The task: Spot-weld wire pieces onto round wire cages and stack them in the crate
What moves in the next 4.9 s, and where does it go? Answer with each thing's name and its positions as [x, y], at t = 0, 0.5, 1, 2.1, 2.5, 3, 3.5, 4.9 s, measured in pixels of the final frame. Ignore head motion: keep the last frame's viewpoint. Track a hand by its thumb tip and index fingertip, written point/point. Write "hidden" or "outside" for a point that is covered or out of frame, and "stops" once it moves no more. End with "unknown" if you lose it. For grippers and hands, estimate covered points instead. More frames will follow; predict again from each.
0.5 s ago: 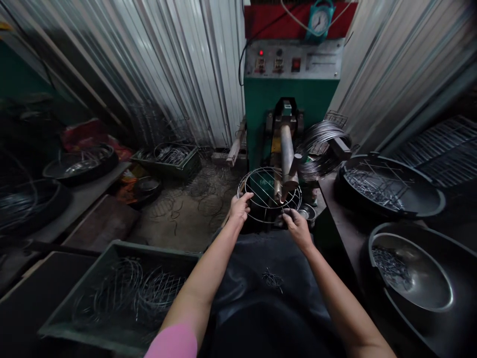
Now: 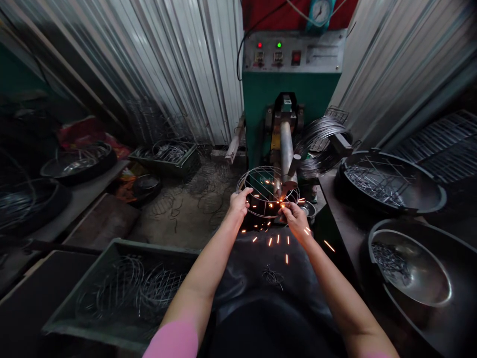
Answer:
right hand: [283, 207]/[281, 208] [285, 206]/[283, 205] [313, 254]/[313, 247] [283, 210]/[281, 210] [282, 207]/[281, 208] [308, 243]/[304, 240] [308, 248]/[303, 242] [282, 212]/[280, 213]

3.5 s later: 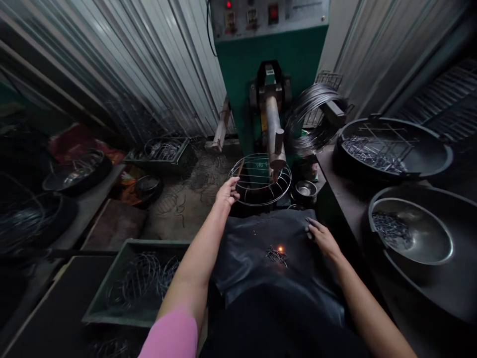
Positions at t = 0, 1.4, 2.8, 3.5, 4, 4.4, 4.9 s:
left hand: [239, 178]/[232, 184] [248, 176]/[238, 182] [246, 171]/[239, 176] [248, 173]/[240, 176] [248, 172]/[241, 175] [247, 173]/[241, 177] [234, 174]/[238, 183]
right hand: [307, 225]/[303, 220] [276, 193]/[275, 194] [301, 211]/[297, 208] [275, 194]/[271, 195] [275, 190]/[272, 191] [275, 188]/[272, 190] [294, 210]/[293, 201]

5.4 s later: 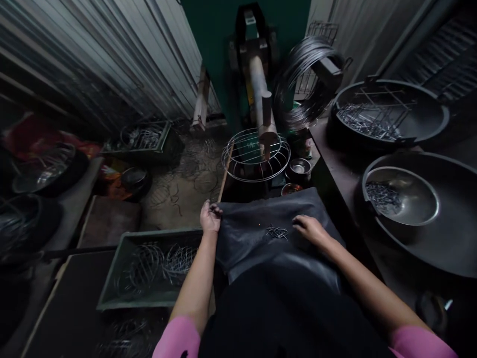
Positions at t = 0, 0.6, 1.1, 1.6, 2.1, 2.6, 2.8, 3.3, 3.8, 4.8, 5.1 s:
left hand: [209, 200]/[210, 202] [213, 202]/[211, 200] [214, 202]/[211, 199] [213, 203]/[210, 199] [214, 202]/[211, 199] [268, 221]/[271, 211] [274, 228]/[278, 228] [279, 232]/[278, 234] [281, 240]/[280, 242] [284, 227]/[288, 228] [278, 220]/[282, 223]
right hand: [296, 226]/[292, 223] [279, 235]/[278, 226] [274, 234]/[268, 225] [275, 231]/[272, 226] [276, 230]/[276, 231] [285, 229]/[288, 231] [286, 233]/[287, 233] [281, 230]/[284, 231] [281, 231]/[283, 233] [283, 237]/[282, 238] [286, 229]/[286, 233]

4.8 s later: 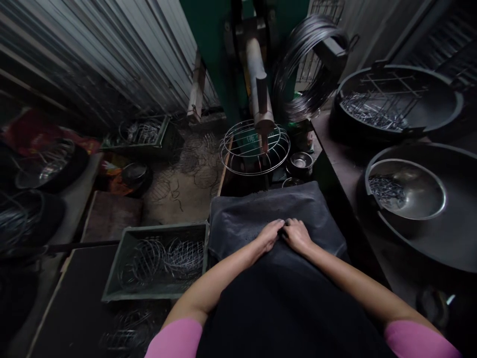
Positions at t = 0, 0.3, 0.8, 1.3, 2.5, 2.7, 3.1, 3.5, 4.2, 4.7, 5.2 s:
left hand: [284, 222]/[288, 223] [278, 216]/[282, 218] [265, 214]/[266, 211] [241, 204]/[241, 201] [230, 136]/[226, 143] [231, 141]/[226, 146] [229, 147]/[223, 154] [234, 148]/[228, 155] [237, 145]/[228, 151] [233, 143]/[226, 151] [235, 145]/[229, 155]
right hand: [283, 232]/[282, 233] [285, 224]/[286, 228] [302, 223]/[304, 226] [308, 212]/[309, 213] [318, 203]/[315, 205] [315, 205]/[316, 205] [301, 183]/[301, 184] [274, 162]/[275, 165] [268, 168]/[262, 167] [269, 160]/[268, 162] [269, 161]/[267, 162]

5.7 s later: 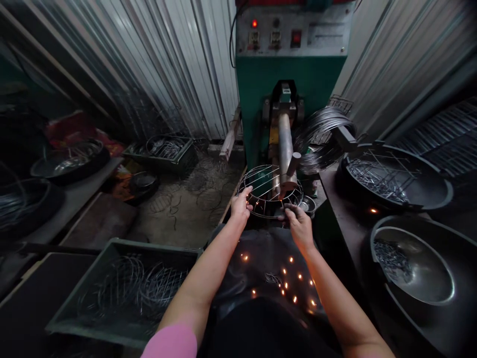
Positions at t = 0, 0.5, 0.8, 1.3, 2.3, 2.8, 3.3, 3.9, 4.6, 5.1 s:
round wire cage: [271, 191] [270, 194] [271, 194] [271, 188] [272, 189] [274, 190] [274, 191] [273, 196] [278, 205] [277, 218]
left hand: [252, 185]/[245, 195] [251, 189]/[244, 196] [253, 189]/[244, 196] [254, 188]/[244, 193] [256, 188]/[250, 194] [276, 190]/[267, 174] [277, 192]/[275, 184] [271, 197]/[268, 189] [268, 222]/[266, 211] [273, 229]/[269, 216]

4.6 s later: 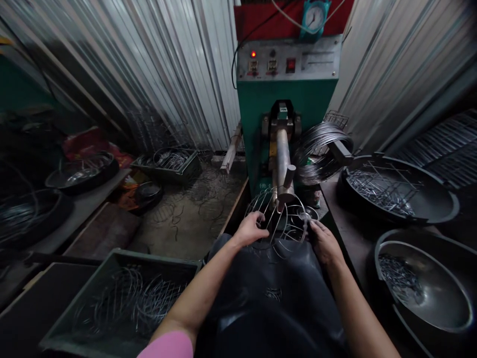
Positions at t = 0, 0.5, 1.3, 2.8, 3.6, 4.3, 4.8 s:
round wire cage: [277, 218] [276, 231] [274, 226] [275, 227] [275, 230] stops
left hand: [268, 235]/[265, 224] [273, 243]/[268, 228] [272, 238]/[267, 228] [271, 223]/[271, 226] [265, 224]/[270, 229] [274, 236]/[268, 220] [276, 236]/[271, 219]
right hand: [309, 222]/[304, 222] [290, 234]/[289, 232] [286, 217]/[284, 218] [285, 231]/[284, 231] [287, 244]/[284, 240] [287, 227]/[282, 226] [287, 230]/[284, 231]

